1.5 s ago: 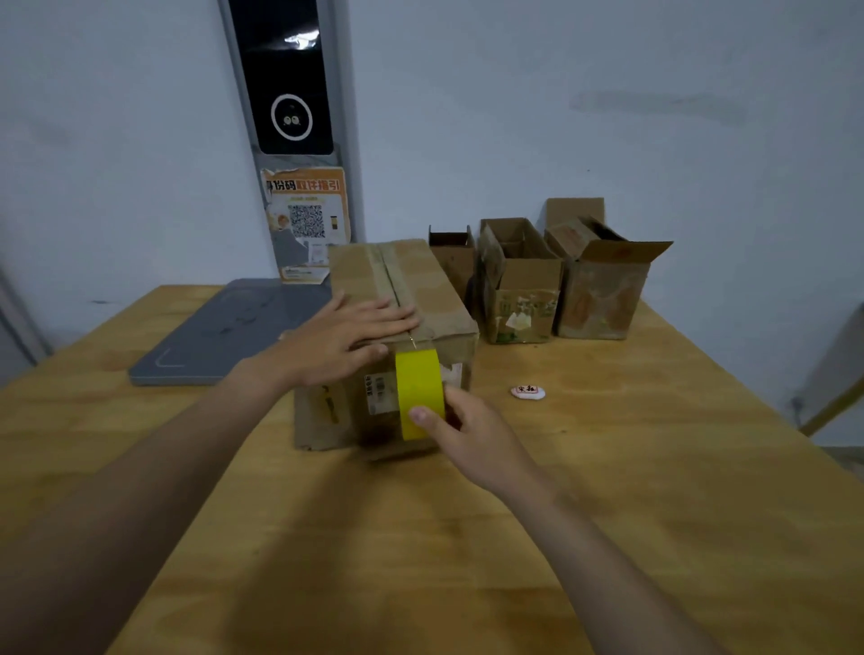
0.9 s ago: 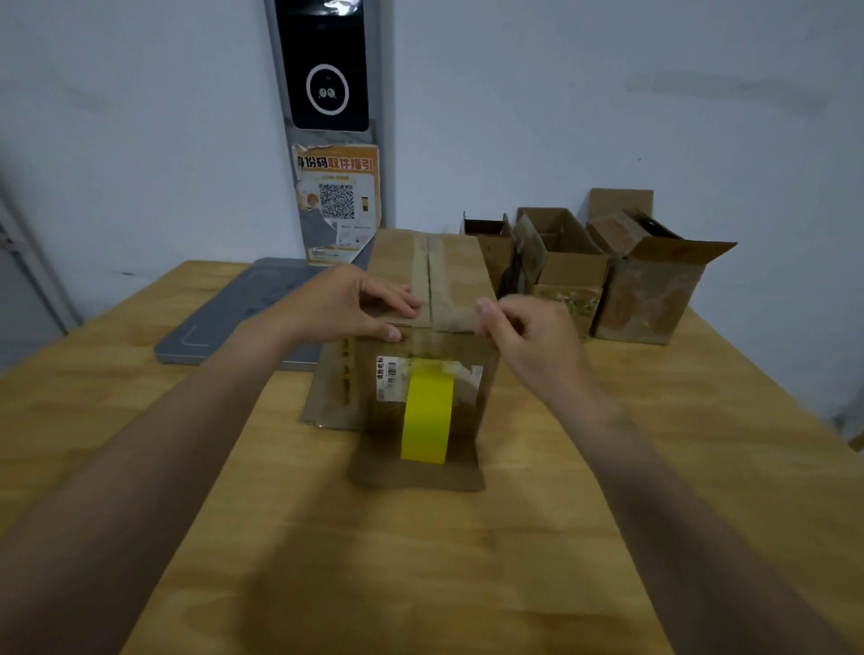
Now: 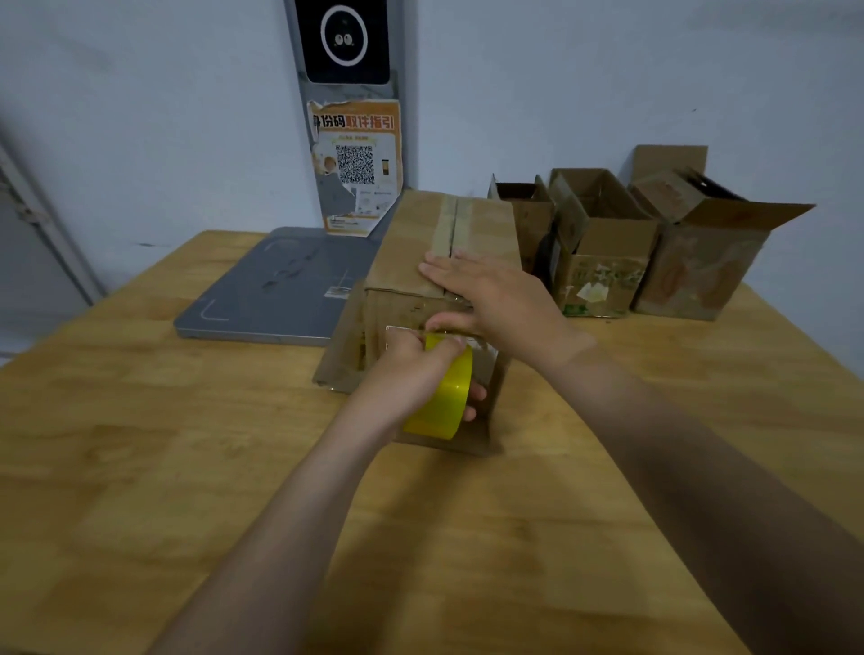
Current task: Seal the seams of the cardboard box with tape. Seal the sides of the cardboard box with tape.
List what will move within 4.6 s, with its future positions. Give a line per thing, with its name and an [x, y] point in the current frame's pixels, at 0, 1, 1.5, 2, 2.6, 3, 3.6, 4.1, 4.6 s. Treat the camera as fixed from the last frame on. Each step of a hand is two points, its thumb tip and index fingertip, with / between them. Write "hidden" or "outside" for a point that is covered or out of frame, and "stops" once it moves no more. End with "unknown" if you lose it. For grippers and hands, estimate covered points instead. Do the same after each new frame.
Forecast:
yellow tape roll: [443, 389] [440, 413] [450, 415] [445, 420] [424, 428] [419, 428] [422, 439] [412, 426] [289, 298]
small white oval cutter: hidden hidden [582, 386] [545, 336] [442, 341] [437, 346] [535, 405] [564, 429] [564, 429]
left hand: [461, 336]/[447, 345] [450, 355]/[457, 365] [448, 355]/[452, 367] [437, 357]/[447, 367] [422, 363]/[444, 375] [418, 362]/[437, 378] [433, 374]/[438, 386] [407, 355]/[402, 352] [360, 253]/[311, 250]
right hand: [427, 324]/[422, 264] [541, 267]/[523, 254] [599, 391]/[584, 389] [554, 341]/[536, 332] [428, 351]/[433, 341] [426, 344]/[439, 341] [538, 412]/[531, 421] [570, 375]/[543, 325] [413, 305]/[436, 270]

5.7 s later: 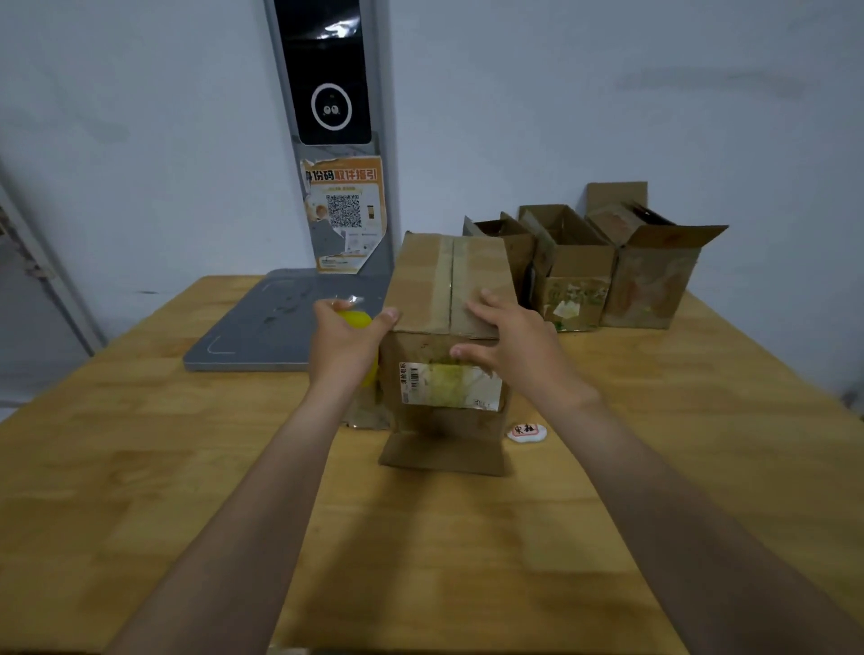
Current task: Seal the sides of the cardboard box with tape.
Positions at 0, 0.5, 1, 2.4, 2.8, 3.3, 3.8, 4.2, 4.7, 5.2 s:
large cardboard box with white labels: [445, 344] [488, 360] [497, 370] [494, 366] [494, 366] [494, 366] [494, 366] [486, 348] [488, 347] [484, 341]
yellow tape roll: [356, 343] [404, 340] [425, 327] [595, 363] [664, 360] [648, 355] [613, 352] [588, 343] stops
left hand: [394, 303]/[348, 304] [449, 316]/[399, 310] [439, 278]/[442, 270] [531, 281]/[519, 253] [443, 278]/[421, 260] [427, 307]/[408, 296] [420, 307]/[404, 299] [415, 301]/[419, 301] [539, 316]/[547, 297] [559, 341]/[555, 300]
right hand: [451, 349]/[470, 292] [507, 372]/[523, 311] [475, 338]/[490, 286] [575, 326]/[577, 357] [646, 323]/[682, 366] [645, 309]/[667, 357] [611, 311]/[644, 352] [589, 308]/[618, 345] [587, 304]/[610, 342] [579, 300]/[603, 337]

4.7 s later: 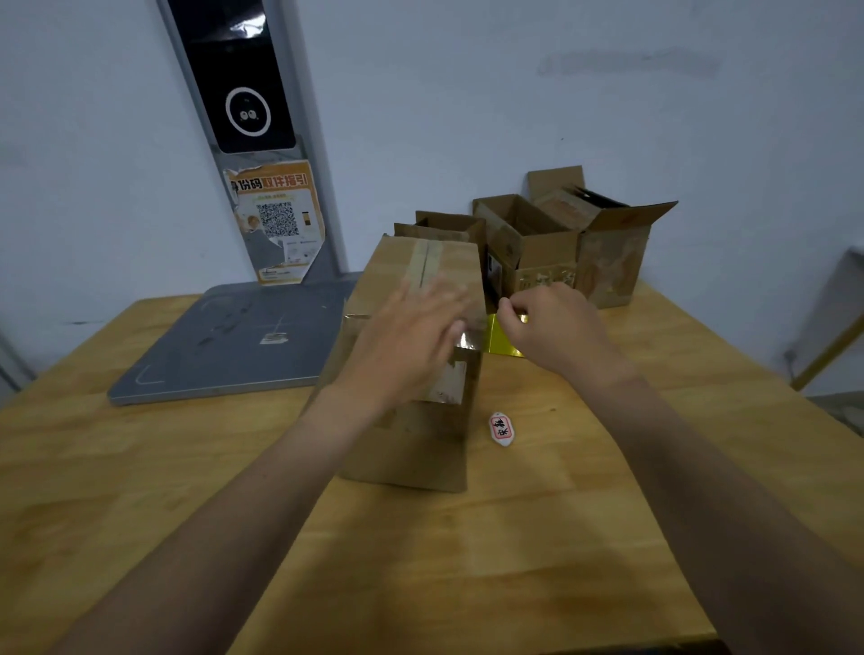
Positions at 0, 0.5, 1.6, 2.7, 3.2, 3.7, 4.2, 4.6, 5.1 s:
large cardboard box with white labels: [416, 351] [414, 345] [412, 344] [408, 342] [406, 340] [369, 336] stops
yellow tape roll: [509, 336] [506, 334] [500, 335] [499, 334] [486, 337] [411, 366] [428, 355] [414, 359] [423, 374]
left hand: [454, 317]/[464, 296] [479, 340]/[477, 297] [485, 326]/[461, 269] [365, 327]/[373, 289] [364, 317]/[323, 289] [369, 318]/[388, 299] [383, 321]/[394, 304] [373, 316]/[391, 300] [309, 404]/[251, 403]
right hand: [506, 299]/[532, 335] [498, 295]/[524, 332] [490, 297]/[518, 337] [488, 314]/[502, 333] [479, 316]/[500, 338] [402, 353]/[411, 357] [416, 338]/[435, 358] [395, 332]/[431, 349] [390, 344]/[361, 289]

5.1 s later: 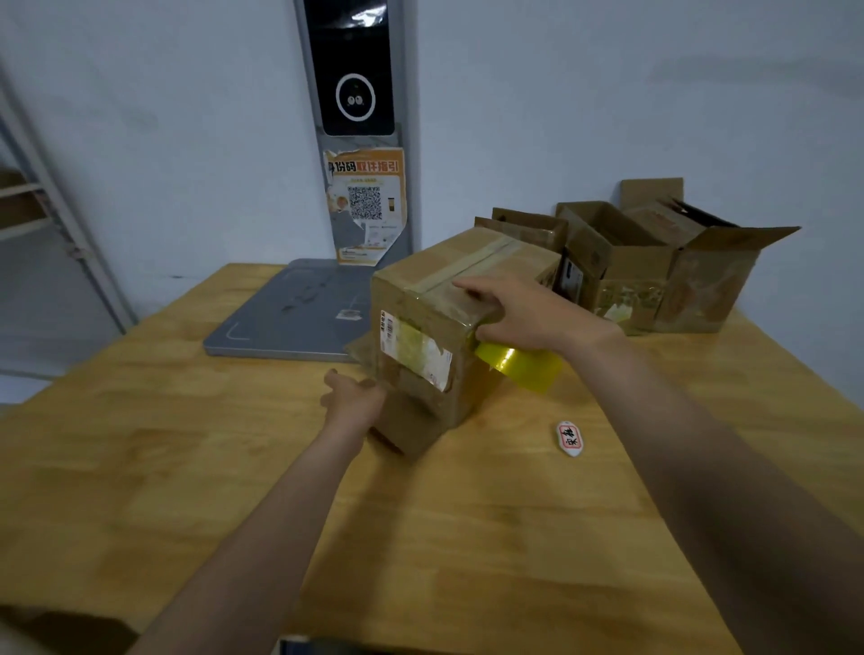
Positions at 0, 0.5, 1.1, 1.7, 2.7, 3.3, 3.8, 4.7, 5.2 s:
large cardboard box with white labels: [452, 324] [463, 320] [466, 283] [477, 306] [484, 309] [489, 304] stops
yellow tape roll: [520, 365] [520, 365] [520, 365] [520, 365] [452, 343] [467, 345] stops
small white oval cutter: [570, 438] [570, 438] [570, 438] [570, 438] [570, 438] [570, 438] [582, 401] [606, 296] [549, 290]
left hand: [385, 381]/[331, 371] [406, 391]/[404, 388] [382, 154]/[407, 155] [469, 206]/[469, 219] [491, 293]/[486, 323] [503, 290]/[508, 311] [503, 289]/[504, 307] [507, 286]/[507, 308] [504, 289]/[496, 314]
right hand: [477, 335]/[455, 277] [463, 334]/[436, 278] [511, 245]/[509, 219] [514, 257]/[534, 256] [523, 259]/[529, 241] [582, 393]/[606, 406] [579, 395]/[582, 417] [592, 266]/[581, 283] [534, 283]/[559, 316]

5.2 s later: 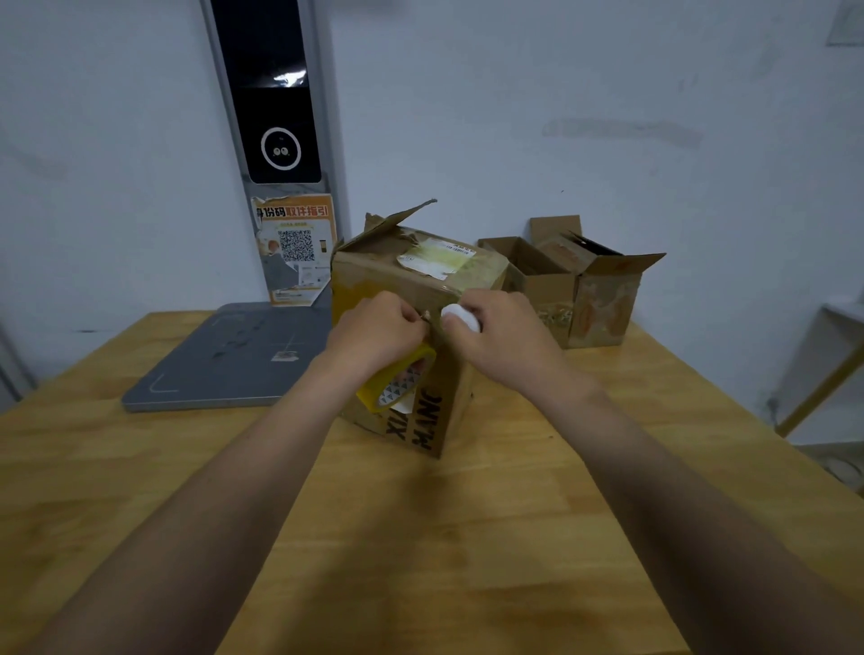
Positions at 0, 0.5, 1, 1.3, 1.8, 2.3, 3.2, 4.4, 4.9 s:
large cardboard box with white labels: [416, 335] [416, 335] [416, 335] [416, 335] [414, 336] [408, 334] [414, 325] [443, 391] [446, 397]
yellow tape roll: [396, 377] [390, 378] [389, 377] [385, 374] [372, 355] [368, 352] [365, 403] [356, 338] [356, 335]
small white oval cutter: [459, 319] [435, 320] [482, 395] [488, 436] [494, 456] [494, 456] [494, 456] hidden hidden
left hand: [425, 320]/[421, 343] [415, 319]/[421, 337] [416, 317]/[418, 334] [404, 331]/[407, 341] [371, 311]/[374, 324] [381, 324]/[350, 309] [406, 399]/[379, 369] [397, 333]/[360, 315] [396, 317]/[365, 297]
right hand: [448, 314]/[471, 340] [427, 312]/[456, 330] [473, 392]/[505, 413] [490, 437]/[490, 442] [492, 266]/[477, 252] [409, 351]/[452, 278] [464, 362]/[472, 343] [471, 346]/[477, 330] [467, 337]/[476, 327]

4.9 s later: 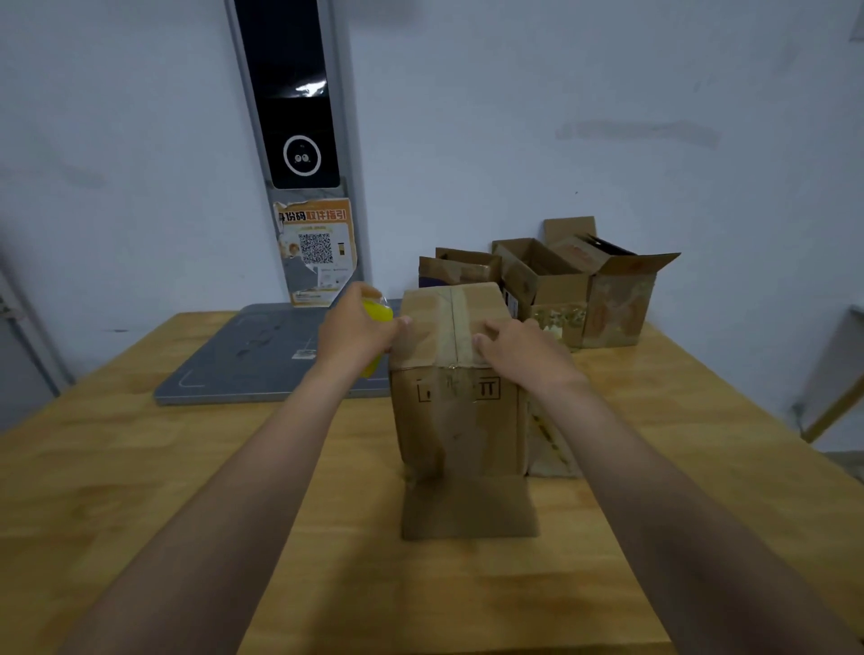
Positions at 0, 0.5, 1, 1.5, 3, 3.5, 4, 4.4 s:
large cardboard box with white labels: [459, 392] [465, 417] [465, 417] [465, 417] [457, 383] [463, 379] [460, 375] [459, 372]
yellow tape roll: [374, 331] [455, 299] [487, 354] [508, 352] [535, 358] stops
left hand: [411, 314]/[382, 296] [437, 254]/[450, 237] [458, 297]/[432, 265] [423, 287]/[419, 290] [377, 344]/[388, 342] [454, 323]/[463, 303] [490, 352]/[486, 322] [407, 335]/[404, 328]
right hand: [480, 334]/[489, 325] [433, 294]/[428, 302] [450, 339]/[466, 362] [484, 336]/[501, 360] [531, 324]/[556, 361] [530, 321]/[554, 358] [529, 324]/[549, 361] [526, 324]/[548, 361]

